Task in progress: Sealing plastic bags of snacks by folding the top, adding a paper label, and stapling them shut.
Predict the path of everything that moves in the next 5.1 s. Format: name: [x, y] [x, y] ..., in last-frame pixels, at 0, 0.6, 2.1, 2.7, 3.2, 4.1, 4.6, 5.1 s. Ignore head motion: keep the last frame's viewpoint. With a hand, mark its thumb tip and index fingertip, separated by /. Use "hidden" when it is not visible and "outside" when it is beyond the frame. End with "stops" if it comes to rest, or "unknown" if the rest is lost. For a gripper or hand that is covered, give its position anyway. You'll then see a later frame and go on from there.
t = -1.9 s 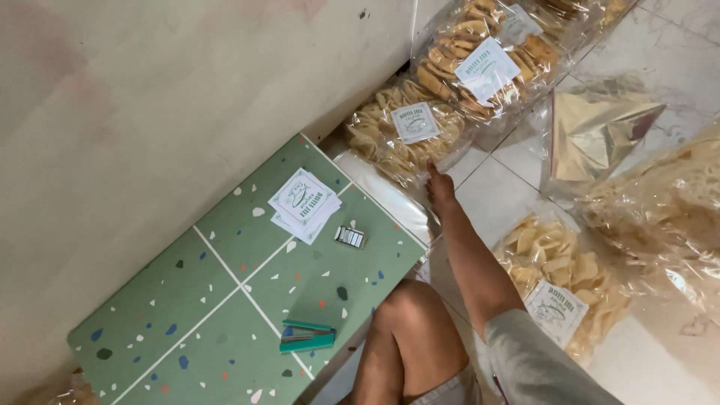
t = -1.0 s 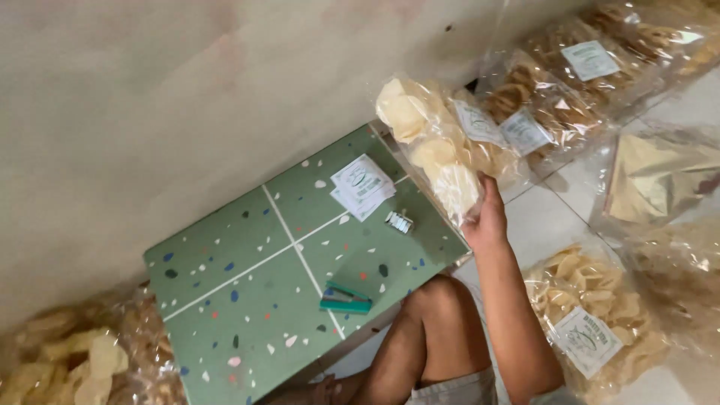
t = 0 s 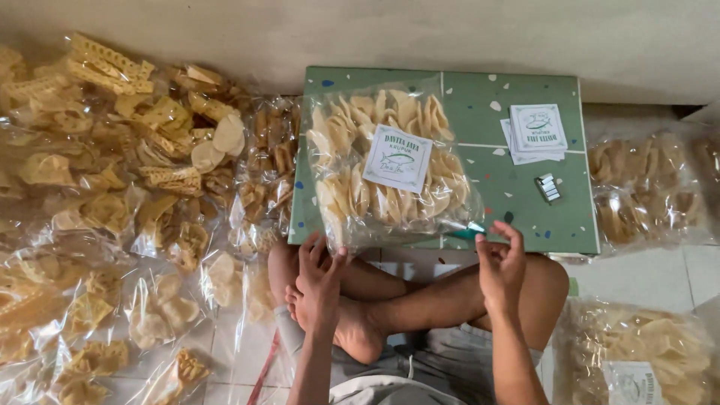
labeled clear bag of pale oval crackers: [388, 169] [387, 171] [396, 159] [422, 154] [424, 159] [418, 146] [435, 167] [427, 166]
left hand: [346, 250]/[319, 235] [324, 241]/[300, 226] [325, 221]/[314, 214] [438, 240]/[436, 218] [371, 216]/[347, 196] [373, 200]/[347, 173] [443, 243]/[437, 205] [414, 231]/[397, 196]
right hand: [472, 238]/[489, 225] [474, 221]/[479, 220] [472, 224]/[488, 208] [488, 226]/[489, 226] [517, 232]/[518, 211] [473, 226]/[494, 199] [474, 235]/[461, 230] [529, 231]/[522, 221]

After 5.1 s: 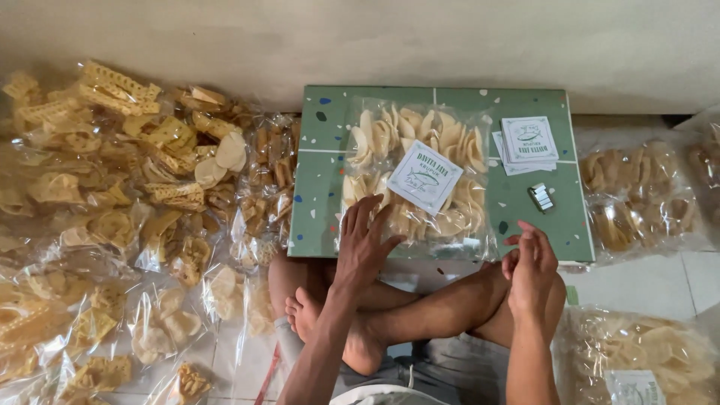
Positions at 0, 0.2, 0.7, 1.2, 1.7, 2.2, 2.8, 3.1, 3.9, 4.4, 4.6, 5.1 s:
labeled clear bag of pale oval crackers: [419, 175] [411, 174] [417, 178] [417, 179] [419, 174] [421, 176] [407, 185] [404, 187] [393, 167] [395, 164] [394, 165] [390, 159]
left hand: [408, 238]/[391, 205] [361, 225]/[345, 207] [351, 224]/[341, 218] [456, 219]/[451, 193] [461, 184]/[451, 187] [400, 201]/[416, 187] [367, 256]/[372, 259] [367, 248]/[373, 248] [350, 234]/[346, 233] [343, 256]/[342, 260] [341, 266]/[347, 266] [307, 299]/[319, 290]
right hand: [520, 236]/[513, 227] [475, 236]/[486, 223] [486, 231]/[494, 223] [487, 235]/[492, 236] [465, 299]/[455, 293] [491, 276]/[488, 261] [471, 254]/[464, 254] [464, 252]/[457, 255] [479, 235]/[460, 216] [367, 203]/[350, 189] [385, 195]/[366, 177] [467, 274]/[466, 265]

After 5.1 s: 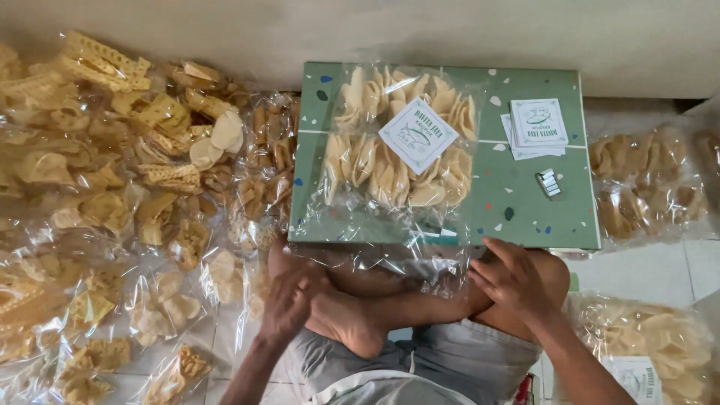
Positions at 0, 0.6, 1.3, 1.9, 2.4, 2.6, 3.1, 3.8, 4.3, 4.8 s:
labeled clear bag of pale oval crackers: [403, 144] [411, 149] [414, 156] [413, 154] [415, 163] [415, 156] [424, 139] [439, 143] [428, 148] [416, 153]
left hand: [312, 286]/[324, 277] [304, 246]/[309, 229] [326, 245]/[325, 242] [329, 255]/[353, 249] [323, 252]/[358, 236] [322, 221]/[348, 213] [312, 179]/[347, 178] [332, 142]/[358, 147] [309, 134]/[337, 149] [318, 158]/[340, 174]
right hand: [476, 266]/[477, 257] [477, 280]/[474, 264] [480, 272]/[468, 258] [477, 286]/[465, 265] [526, 236]/[503, 228] [550, 212]/[521, 210] [609, 193]/[565, 182] [629, 160]/[578, 162] [589, 138]/[546, 156] [527, 169]/[506, 183]

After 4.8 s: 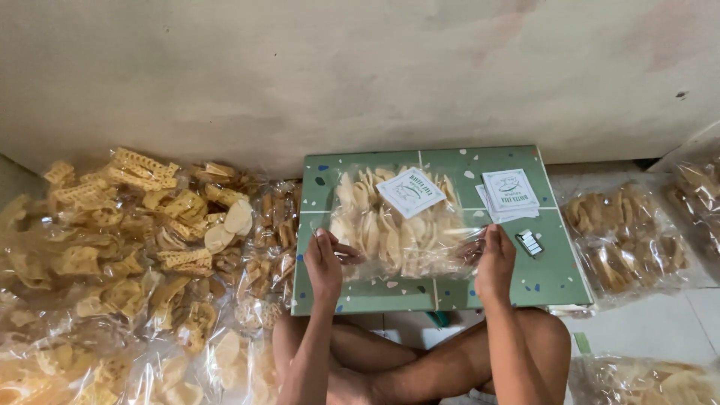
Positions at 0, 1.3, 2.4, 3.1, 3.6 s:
labeled clear bag of pale oval crackers: [399, 219] [401, 223] [392, 222] [384, 227] [395, 247]
left hand: [316, 230]/[336, 243] [325, 238]/[339, 243] [349, 215]/[335, 196] [339, 235]/[312, 218] [346, 259]/[335, 269]
right hand: [496, 225]/[480, 238] [487, 244]/[473, 250] [443, 222]/[452, 197] [392, 251]/[407, 213] [391, 310]/[399, 265]

